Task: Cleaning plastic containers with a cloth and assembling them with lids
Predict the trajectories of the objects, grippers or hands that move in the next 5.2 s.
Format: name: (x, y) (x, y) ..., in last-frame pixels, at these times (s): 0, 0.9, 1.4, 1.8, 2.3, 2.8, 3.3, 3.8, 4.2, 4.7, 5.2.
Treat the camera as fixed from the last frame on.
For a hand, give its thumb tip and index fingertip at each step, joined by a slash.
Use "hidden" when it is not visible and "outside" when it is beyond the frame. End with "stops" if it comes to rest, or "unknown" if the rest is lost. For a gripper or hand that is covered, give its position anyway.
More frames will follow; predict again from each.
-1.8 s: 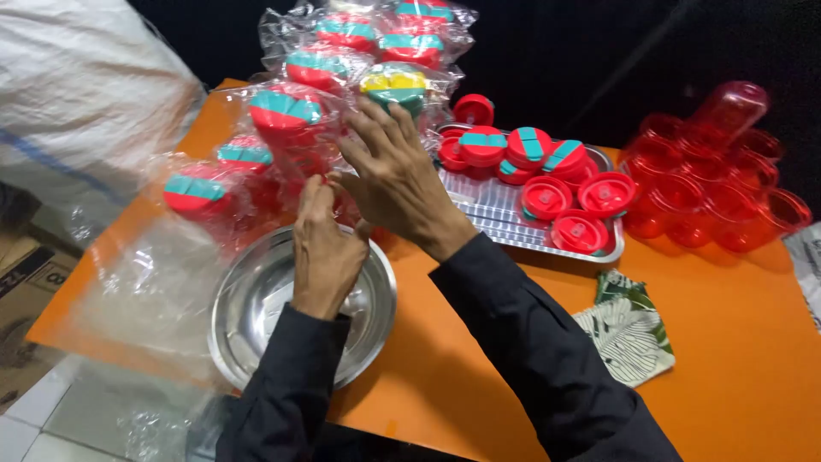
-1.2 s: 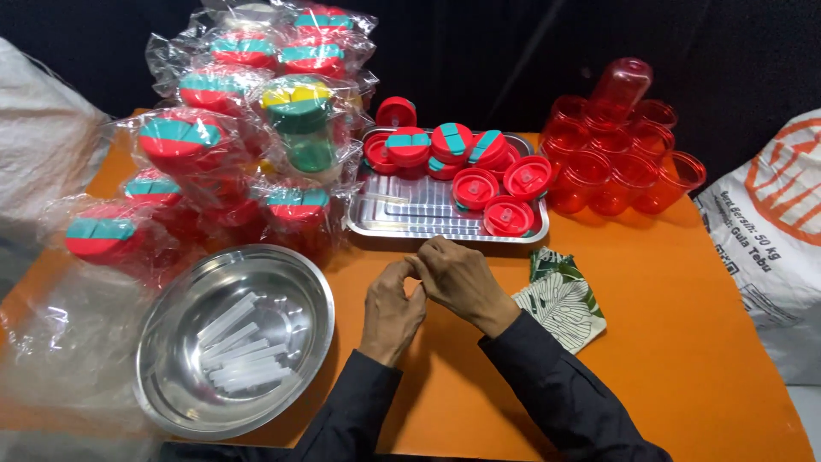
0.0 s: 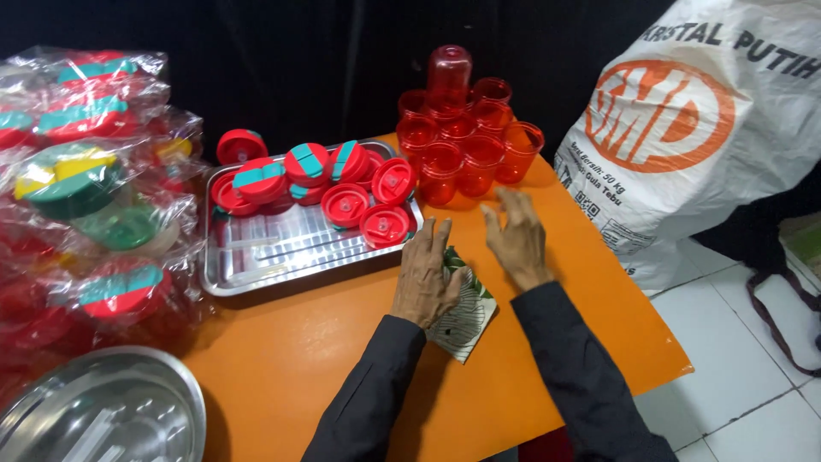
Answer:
green and white leaf-print cloth: (462, 308) (462, 308) (462, 308) (462, 308) (462, 308) (359, 350) (331, 336) (384, 262) (303, 333) hidden hidden
translucent red plastic cup: (518, 151) (516, 150) (506, 213) (459, 258) (378, 273) (314, 298) (295, 296) (313, 289) (309, 300) (299, 312) (302, 317)
left hand: (463, 271)/(449, 220) (489, 264)/(484, 228) (493, 274)/(459, 225) (469, 280)/(431, 238) (400, 280)/(360, 257) (308, 301)/(313, 270) (269, 296)/(295, 277) (279, 291)/(292, 272) (279, 283)/(285, 274) (283, 287)/(286, 279) (284, 288)/(287, 284)
right hand: (483, 210)/(497, 191) (508, 153)/(517, 155) (497, 219)/(502, 219) (441, 274)/(450, 269) (383, 388)/(404, 324) (371, 376)/(368, 349) (339, 363)/(329, 325) (402, 286)/(397, 272) (317, 353)/(308, 342) (317, 356)/(284, 332) (302, 390)/(295, 332)

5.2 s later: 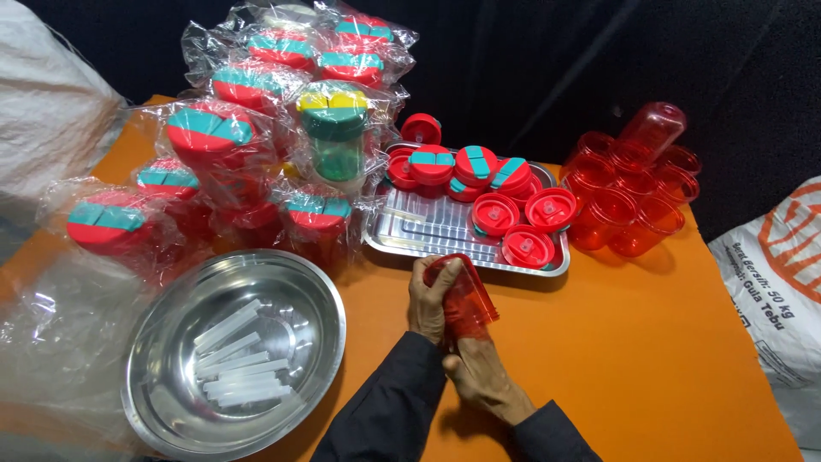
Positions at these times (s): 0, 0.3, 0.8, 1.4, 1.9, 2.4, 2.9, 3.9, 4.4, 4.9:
left hand: (454, 264)/(444, 262) (444, 264)/(445, 260) (433, 264)/(434, 261) (429, 263)/(435, 266) (426, 258)/(436, 262) (426, 261)/(434, 269) (430, 259)/(444, 272) (439, 261)/(449, 270) (443, 265)/(451, 263) (452, 272)/(451, 267)
right hand: (452, 362)/(437, 307) (453, 367)/(442, 337) (464, 368)/(437, 344) (465, 366)/(434, 350) (438, 368)/(429, 299) (444, 364)/(436, 292) (433, 351)/(441, 295) (444, 359)/(443, 286) (459, 346)/(446, 360) (497, 342)/(440, 321)

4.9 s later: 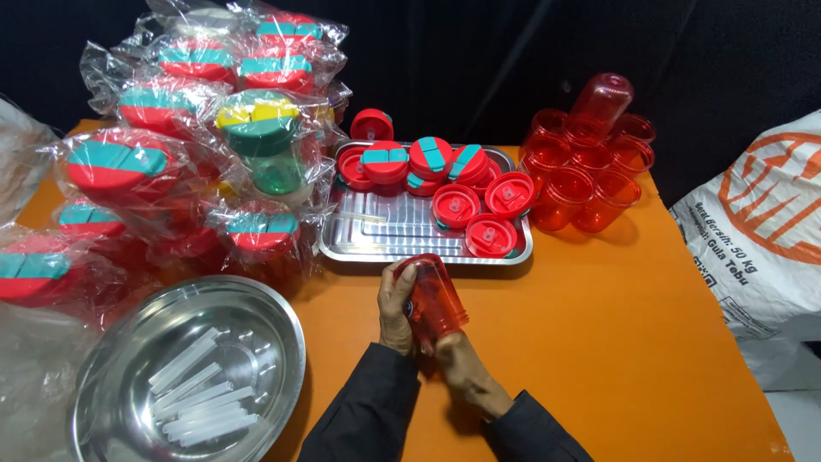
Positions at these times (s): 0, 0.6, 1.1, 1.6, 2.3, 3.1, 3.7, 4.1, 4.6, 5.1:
green and white leaf-print cloth: hidden hidden hidden (418, 357) (396, 298) (396, 284) (403, 282) (402, 270) (397, 284) (408, 280)
translucent red plastic cup: (434, 298) (430, 301) (431, 295) (410, 284) (397, 302) (410, 334) (388, 287) (416, 324) (387, 286) (386, 284)
left hand: (410, 269)/(412, 263) (411, 268)/(418, 268) (408, 270)/(410, 266) (389, 265)/(390, 264) (384, 279)/(397, 260) (420, 304)/(428, 281) (369, 273)/(387, 261) (418, 308)/(429, 292) (387, 273)/(403, 257) (376, 273)/(385, 257)
right hand: (455, 338)/(404, 320) (393, 364)/(399, 283) (415, 345)/(432, 368) (431, 353)/(407, 337) (406, 352)/(388, 317) (421, 306)/(410, 289) (401, 334)/(414, 291) (444, 287)/(420, 268) (391, 330)/(395, 289) (408, 327)/(421, 283)

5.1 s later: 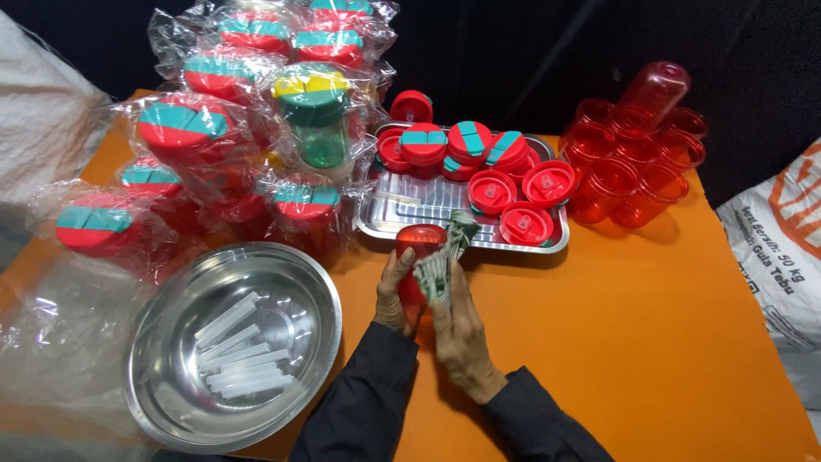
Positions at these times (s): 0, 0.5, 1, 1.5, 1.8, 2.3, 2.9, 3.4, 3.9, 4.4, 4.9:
green and white leaf-print cloth: (444, 258) (443, 243) (463, 238) (446, 287) (451, 292) (451, 292) (466, 279) (469, 295) (458, 299) stops
translucent red plastic cup: (418, 264) (453, 304) (435, 280) (404, 252) (424, 254) (466, 261) (601, 257) (595, 260) stops
left hand: (410, 252)/(418, 238) (461, 296)/(464, 265) (451, 272)/(453, 250) (376, 245)/(391, 231) (430, 259)/(411, 238) (434, 262)/(431, 244) (485, 308)/(471, 277) (484, 299)/(471, 284) (486, 264)/(482, 247) (475, 264)/(476, 202) (477, 260)/(466, 206)
right hand: (440, 305)/(454, 264) (485, 278)/(465, 249) (457, 290)/(471, 248) (449, 287)/(450, 277) (462, 289)/(485, 231) (459, 289)/(511, 234) (579, 239)/(644, 219) (569, 251)/(629, 226) (580, 236)/(622, 221) (489, 230)/(484, 210) (474, 219)/(472, 212)

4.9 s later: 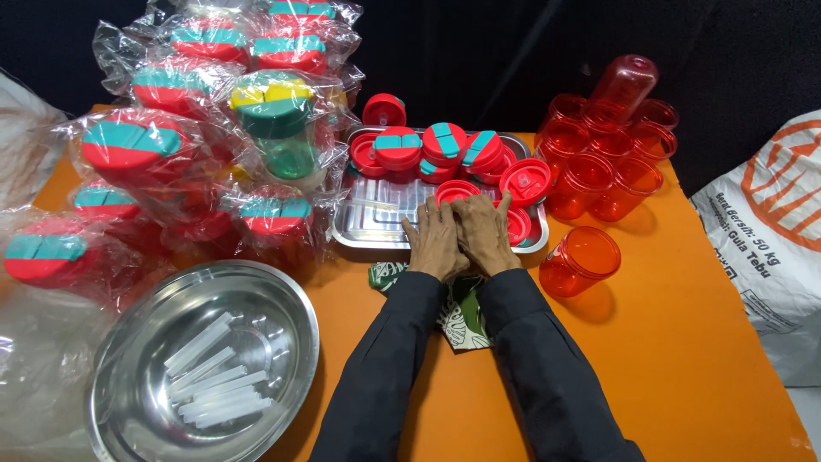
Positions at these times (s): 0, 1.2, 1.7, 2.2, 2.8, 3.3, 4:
red lid with teal flaps: (366, 154) (366, 154) (361, 150) (373, 161) (410, 186) (401, 181) (410, 180)
red lid with teal flaps: (457, 195) (410, 208) (424, 211) stops
red lid with teal flaps: (398, 146) (398, 146) (391, 143) (400, 149) (444, 164) stops
left hand: (460, 260)/(447, 206) (400, 217)/(392, 197) (385, 202)/(368, 158) (376, 194)/(379, 180) (409, 210)/(408, 209) (405, 207)/(399, 206) (410, 195)/(391, 173)
right hand: (455, 218)/(453, 212) (415, 204)/(419, 204) (398, 180)/(385, 132) (413, 165)/(402, 142) (467, 188)/(459, 166) (464, 197)/(458, 177) (409, 206)/(421, 196)

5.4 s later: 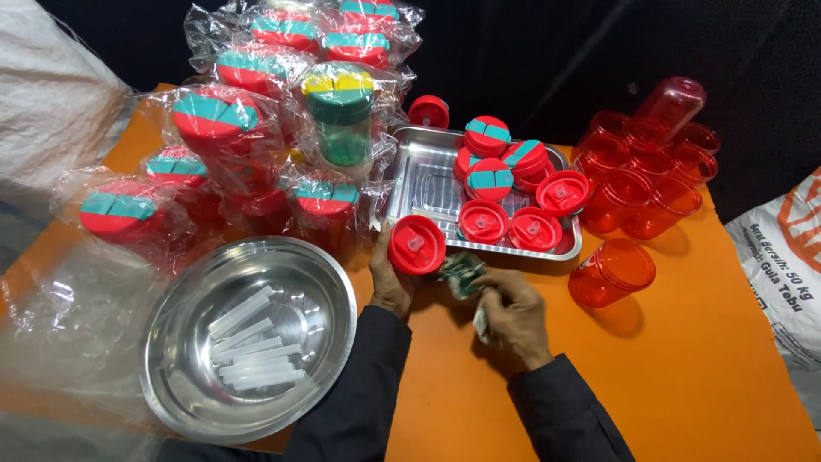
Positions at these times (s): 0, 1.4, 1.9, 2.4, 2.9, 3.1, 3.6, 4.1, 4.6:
green and white leaf-print cloth: (470, 285) (459, 280) (460, 270) (456, 300) (470, 269) (449, 284) (459, 270) (450, 270) (467, 249)
red lid with teal flaps: (417, 245) (461, 277) (443, 267) (455, 275) (454, 285) (440, 266) (451, 280) (442, 274) (455, 291)
left hand: (383, 222)/(404, 221) (447, 242)/(473, 263) (412, 240)/(444, 248) (432, 248)/(466, 254) (437, 255)/(464, 260) (412, 236)/(442, 248) (444, 249)/(465, 272) (447, 261)/(449, 248) (442, 248)/(471, 244)
right hand: (490, 292)/(476, 281) (472, 279)/(466, 274) (460, 287)/(464, 263) (460, 286)/(453, 276) (463, 278)/(469, 269) (445, 314)/(454, 272) (460, 275)/(466, 271) (450, 284)/(466, 265) (489, 272)/(486, 265)

